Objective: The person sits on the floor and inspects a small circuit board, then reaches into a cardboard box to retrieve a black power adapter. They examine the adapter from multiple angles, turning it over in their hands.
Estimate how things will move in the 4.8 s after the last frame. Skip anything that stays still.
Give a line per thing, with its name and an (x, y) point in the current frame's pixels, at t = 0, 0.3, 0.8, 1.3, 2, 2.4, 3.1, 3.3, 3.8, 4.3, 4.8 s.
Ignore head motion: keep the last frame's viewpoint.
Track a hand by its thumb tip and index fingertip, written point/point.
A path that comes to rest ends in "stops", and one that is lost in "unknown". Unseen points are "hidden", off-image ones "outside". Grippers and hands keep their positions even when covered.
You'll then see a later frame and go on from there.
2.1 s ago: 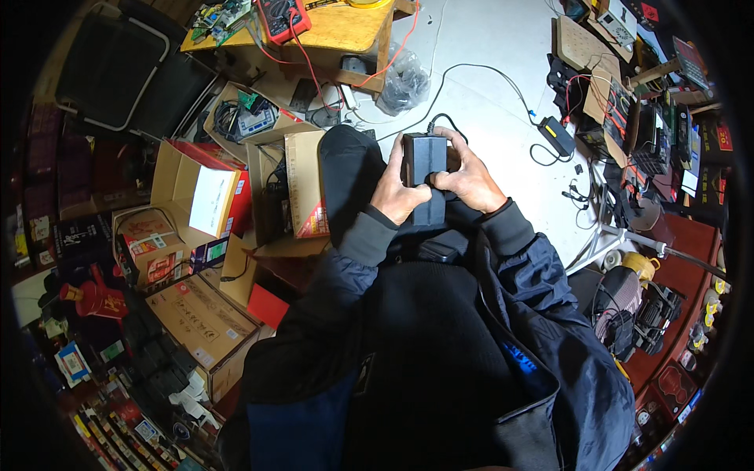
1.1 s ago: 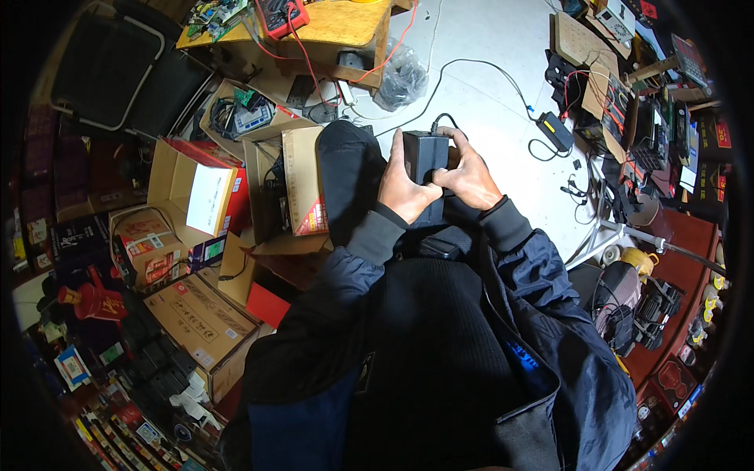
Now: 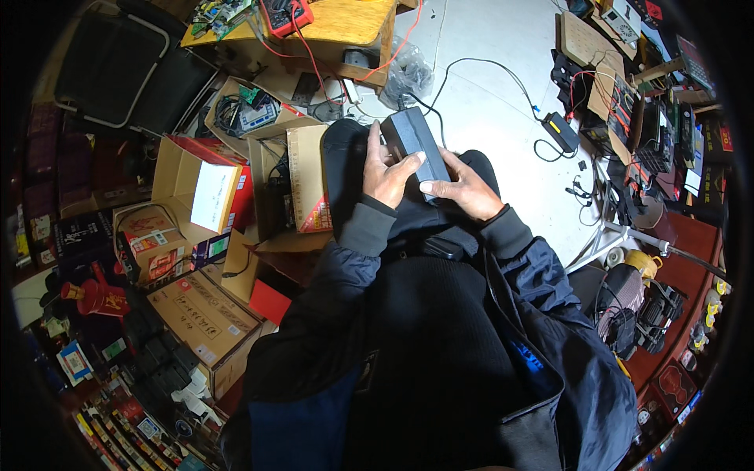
black power adapter with cables: (416, 152) (419, 144) (423, 137) (439, 146) (438, 150) (440, 155) (444, 159) (443, 160) (445, 165) (442, 166) (446, 162)
left hand: (419, 156)/(380, 125) (394, 137)/(411, 121) (437, 131)/(431, 114) (438, 155)/(424, 115) (443, 161)/(427, 120) (446, 167)/(429, 125) (448, 172)/(429, 128) (449, 173)/(429, 129) (444, 175)/(433, 138) (448, 176)/(427, 135) (452, 171)/(433, 131)
right hand: (425, 184)/(426, 149) (455, 158)/(424, 149) (439, 171)/(449, 123) (455, 170)/(454, 126) (451, 170)/(455, 127) (453, 168)/(457, 126) (458, 172)/(457, 112) (455, 174)/(455, 114) (460, 174)/(457, 115) (453, 175)/(454, 121) (456, 165)/(459, 119)

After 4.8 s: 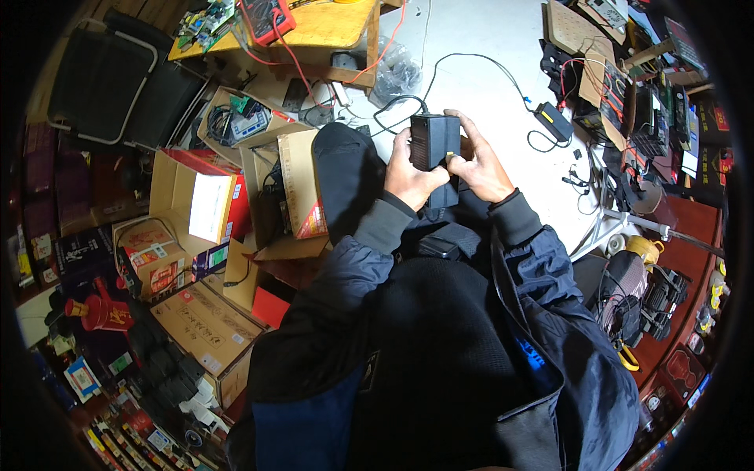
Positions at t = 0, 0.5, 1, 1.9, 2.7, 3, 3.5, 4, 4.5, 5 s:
black power adapter with cables: (437, 159) (419, 129) (420, 137) (401, 141) (425, 161) stops
left hand: (443, 168)/(422, 129) (417, 130)/(415, 109) (417, 135)/(417, 114) (388, 130)/(403, 116) (419, 165)/(423, 130) (422, 170)/(424, 131) (424, 174)/(422, 134) (427, 179)/(423, 138) (438, 178)/(429, 141) (426, 169)/(426, 137)
right hand: (447, 162)/(448, 115) (432, 154)/(434, 142) (434, 164)/(432, 149) (422, 165)/(421, 124) (438, 165)/(441, 107) (438, 167)/(437, 113) (438, 168)/(437, 116) (438, 163)/(438, 121) (443, 156)/(442, 121) (440, 166)/(441, 116)

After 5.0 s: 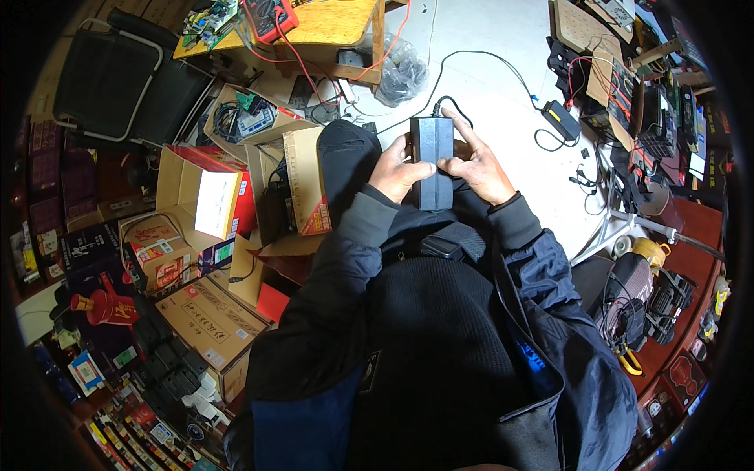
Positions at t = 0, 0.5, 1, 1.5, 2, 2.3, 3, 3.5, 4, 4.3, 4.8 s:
left hand: (430, 167)/(430, 135) (436, 170)/(429, 136) (441, 174)/(431, 139) (443, 180)/(427, 134) (441, 175)/(418, 121) (438, 174)/(415, 119) (441, 176)/(423, 127) (445, 174)/(413, 124) (453, 177)/(416, 128) (447, 173)/(416, 130) (428, 160)/(415, 124)
right hand: (444, 165)/(445, 113) (444, 170)/(443, 118) (447, 171)/(445, 120) (449, 169)/(452, 126) (451, 165)/(456, 127) (449, 166)/(455, 127) (450, 170)/(451, 127) (447, 167)/(447, 129) (444, 166)/(449, 128) (444, 166)/(445, 128) (435, 176)/(435, 136)

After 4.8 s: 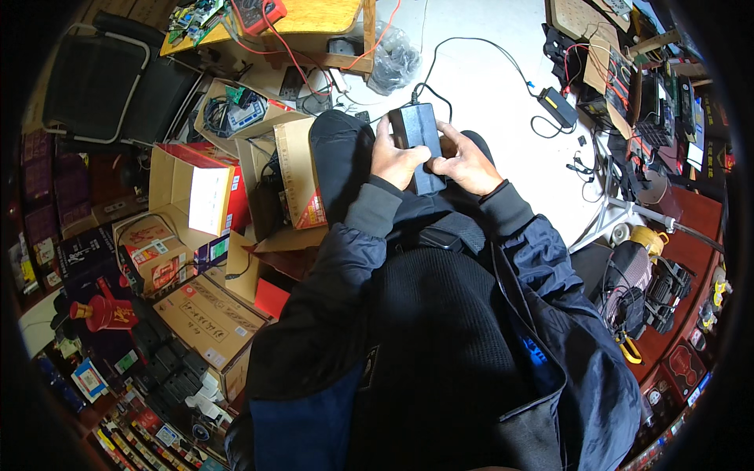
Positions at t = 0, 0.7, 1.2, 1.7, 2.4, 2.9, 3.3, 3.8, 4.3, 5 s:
black power adapter with cables: (418, 148) (421, 148) (421, 148) (431, 151) (435, 168) (431, 158) (387, 142) (393, 115) outside (437, 34)
left hand: (424, 149)/(409, 113) (429, 148)/(415, 113) (427, 150)/(413, 115) (424, 161)/(420, 113) (438, 184)/(430, 129) (429, 170)/(424, 125) (340, 115)/(399, 101) (356, 87)/(397, 83) outside (422, 25)/(437, 21)
right hand: (432, 166)/(431, 124) (432, 163)/(429, 125) (429, 165)/(432, 121) (440, 143)/(437, 112) (437, 173)/(435, 130) (432, 167)/(433, 118) (416, 185)/(420, 109) (413, 165)/(423, 103) (484, 19)/(472, 5) (469, 52)/(455, 36)

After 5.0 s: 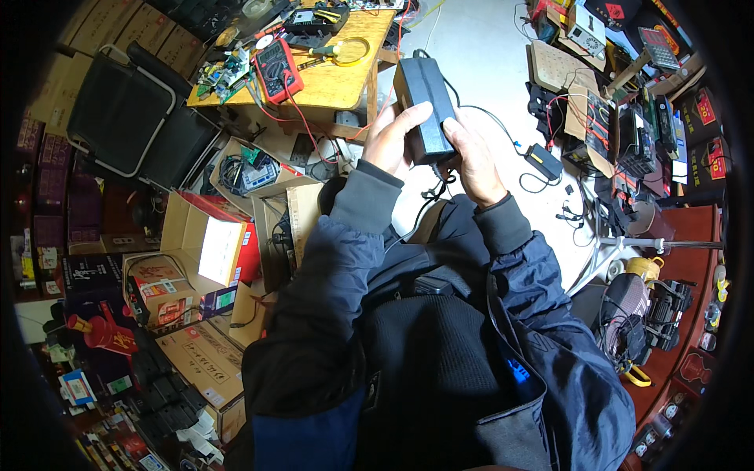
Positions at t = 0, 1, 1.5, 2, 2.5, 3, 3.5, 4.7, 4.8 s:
black power adapter with cables: (426, 110) (416, 150) (426, 159) (421, 159) (429, 180) (434, 189) (444, 203) (450, 219) (449, 220)
left hand: (413, 103)/(426, 98) (419, 165)/(428, 150) (431, 179)/(436, 156) (420, 169)/(435, 161) (435, 192)/(434, 173) (440, 205)/(437, 184) (444, 223)/(443, 197) (451, 257)/(441, 195) (450, 257)/(441, 196)
right hand: (451, 124)/(441, 109) (436, 178)/(433, 170) (448, 184)/(442, 184) (455, 182)/(443, 184) (451, 209)/(447, 176) (452, 211)/(449, 183) (459, 208)/(460, 155) (451, 257)/(450, 197) (450, 257)/(450, 198)

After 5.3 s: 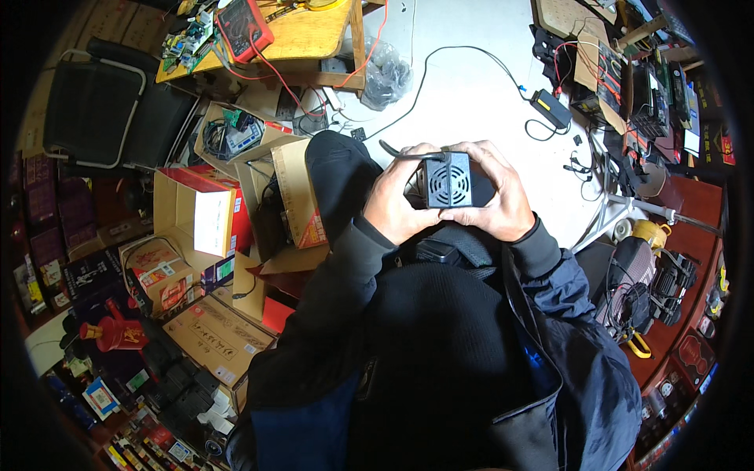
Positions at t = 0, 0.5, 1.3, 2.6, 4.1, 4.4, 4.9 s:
black power adapter with cables: (448, 180) (451, 182) (433, 158) (431, 174) (440, 180) (428, 179) (426, 167)
left hand: (452, 214)/(434, 154) (453, 208)/(438, 150) (400, 169)/(426, 153) (433, 191)/(438, 164) (381, 180)/(390, 178) (418, 183)/(414, 143) (421, 169)/(413, 131)
right hand: (445, 221)/(452, 152) (446, 219)/(457, 149) (452, 193)/(450, 137) (445, 194)/(442, 153) (448, 167)/(452, 129) (437, 168)/(446, 129) (438, 182)/(442, 134)

